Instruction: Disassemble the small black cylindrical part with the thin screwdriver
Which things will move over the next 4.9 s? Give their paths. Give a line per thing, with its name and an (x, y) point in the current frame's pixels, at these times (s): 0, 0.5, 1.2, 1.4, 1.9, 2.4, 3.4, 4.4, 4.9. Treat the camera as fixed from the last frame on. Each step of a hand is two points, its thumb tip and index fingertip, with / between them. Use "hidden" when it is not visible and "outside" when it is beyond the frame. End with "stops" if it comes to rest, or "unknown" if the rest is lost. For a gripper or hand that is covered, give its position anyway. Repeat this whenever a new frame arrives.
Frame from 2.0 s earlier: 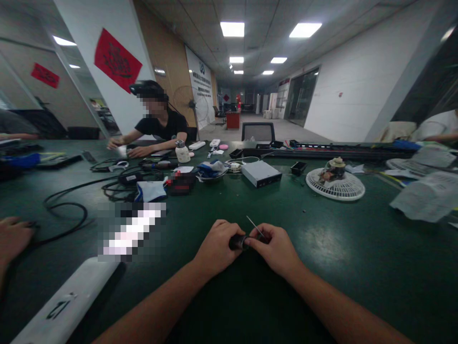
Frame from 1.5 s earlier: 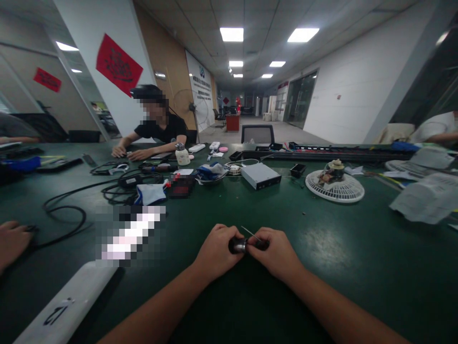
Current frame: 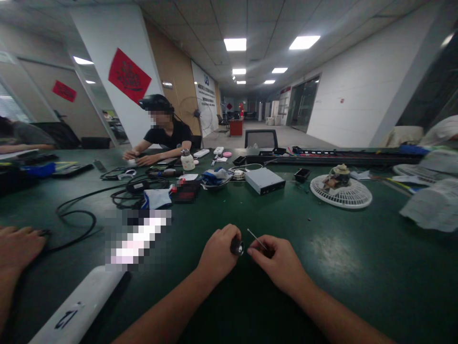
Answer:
thin screwdriver: (260, 243) (258, 255) (259, 253) (256, 257) (255, 257) (255, 256) (259, 251) stops
left hand: (233, 248)/(238, 244) (241, 255)/(244, 251) (244, 256)/(244, 249) (244, 256)/(245, 250) (245, 258)/(245, 250) (243, 255)/(243, 248) (235, 247)/(238, 244) stops
right hand: (251, 252)/(249, 254) (251, 259)/(249, 264) (250, 256)/(246, 259) (250, 258)/(244, 260) (252, 259)/(249, 260) (249, 259)/(245, 263) (258, 255)/(250, 252) stops

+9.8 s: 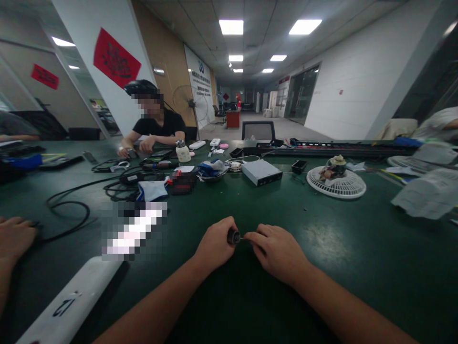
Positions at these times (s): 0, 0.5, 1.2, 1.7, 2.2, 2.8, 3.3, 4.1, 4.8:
left hand: (230, 238)/(235, 236) (230, 238)/(235, 235) (235, 244)/(238, 240) (237, 246)/(240, 242) (241, 243)/(240, 243) (242, 245)/(241, 244) (231, 233)/(232, 231) (229, 238)/(235, 235) (228, 238)/(235, 236)
right hand: (256, 245)/(245, 239) (255, 243)/(244, 236) (246, 247)/(244, 247) (248, 246)/(246, 247) (249, 245)/(245, 243) (247, 245)/(244, 243) (256, 243)/(251, 241) (251, 248)/(243, 245) (254, 244)/(247, 240)

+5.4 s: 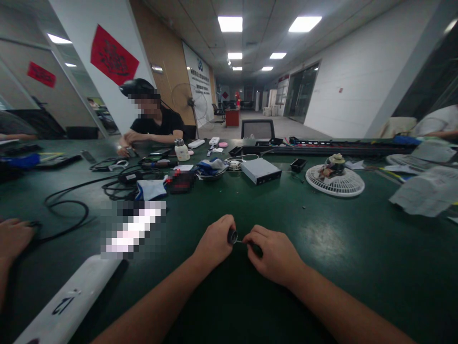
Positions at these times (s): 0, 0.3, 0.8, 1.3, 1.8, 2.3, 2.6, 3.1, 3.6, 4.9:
small black cylindrical part: (233, 236) (232, 236) (232, 236) (230, 236) (232, 236) (232, 236) (232, 236) (231, 235) (228, 224) (227, 221)
thin screwdriver: (250, 245) (250, 244) (250, 244) (249, 242) (251, 241) (249, 244) (249, 244) (249, 240) (250, 230) (254, 221)
left hand: (228, 237)/(233, 234) (228, 236)/(233, 234) (228, 237)/(233, 234) (227, 236)/(232, 234) (226, 237)/(233, 235) (227, 236)/(233, 235) (230, 236)/(233, 235) (227, 235)/(232, 232) (222, 225)/(236, 219) (229, 220)/(234, 218)
right hand: (251, 247)/(244, 244) (251, 245)/(243, 241) (251, 247)/(243, 244) (251, 245)/(244, 242) (253, 245)/(246, 242) (251, 247)/(244, 244) (250, 246)/(242, 242) (250, 245)/(241, 241) (252, 235)/(245, 229) (247, 228)/(245, 226)

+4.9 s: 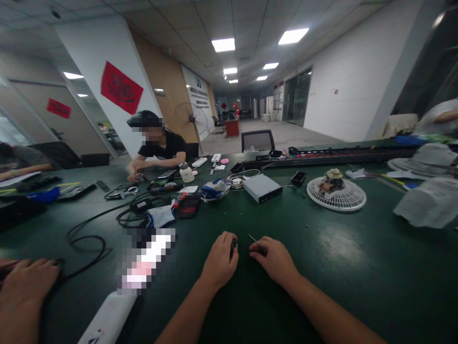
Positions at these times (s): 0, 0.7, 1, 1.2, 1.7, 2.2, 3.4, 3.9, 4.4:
small black cylindrical part: (233, 247) (237, 248) (245, 248) (246, 249) (247, 255) (244, 236) (225, 239) (232, 246) (232, 246)
thin screwdriver: (259, 245) (263, 241) (265, 240) (265, 241) (259, 245) (265, 236) (249, 241) (253, 246) (254, 245)
left hand: (235, 246)/(240, 243) (240, 249)/(245, 241) (246, 253)/(250, 241) (248, 256)/(252, 243) (246, 261)/(252, 254) (248, 241)/(249, 237) (227, 242)/(228, 238) (233, 248)/(235, 243) (235, 248)/(238, 243)
right hand: (253, 252)/(251, 250) (254, 247)/(250, 245) (252, 248)/(249, 247) (254, 247)/(250, 246) (252, 253)/(253, 255) (257, 241)/(257, 247) (251, 246)/(242, 239) (251, 249)/(243, 247) (252, 247)/(244, 245)

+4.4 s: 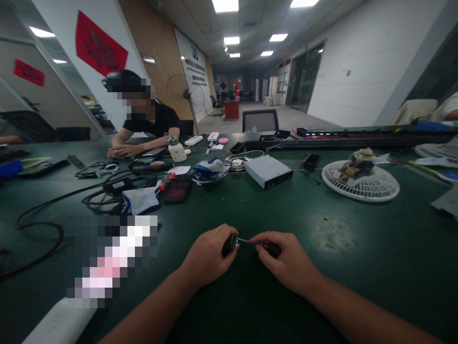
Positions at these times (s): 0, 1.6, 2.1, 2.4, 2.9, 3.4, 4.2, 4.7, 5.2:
small black cylindrical part: (230, 244) (225, 235) (226, 236) (224, 236) (229, 237) (231, 239) (238, 247) (233, 242) (220, 228)
thin screwdriver: (260, 245) (279, 284) (270, 245) (267, 233) (264, 221) (262, 224) (263, 223) (259, 226) (253, 227)
left hand: (234, 247)/(238, 240) (226, 239)/(230, 232) (226, 240)/(229, 231) (226, 241)/(230, 232) (232, 241)/(237, 231) (236, 244)/(239, 231) (243, 258)/(246, 245) (239, 249)/(241, 238) (227, 229)/(222, 223)
right hand: (258, 248)/(247, 244) (245, 314)/(249, 293) unknown

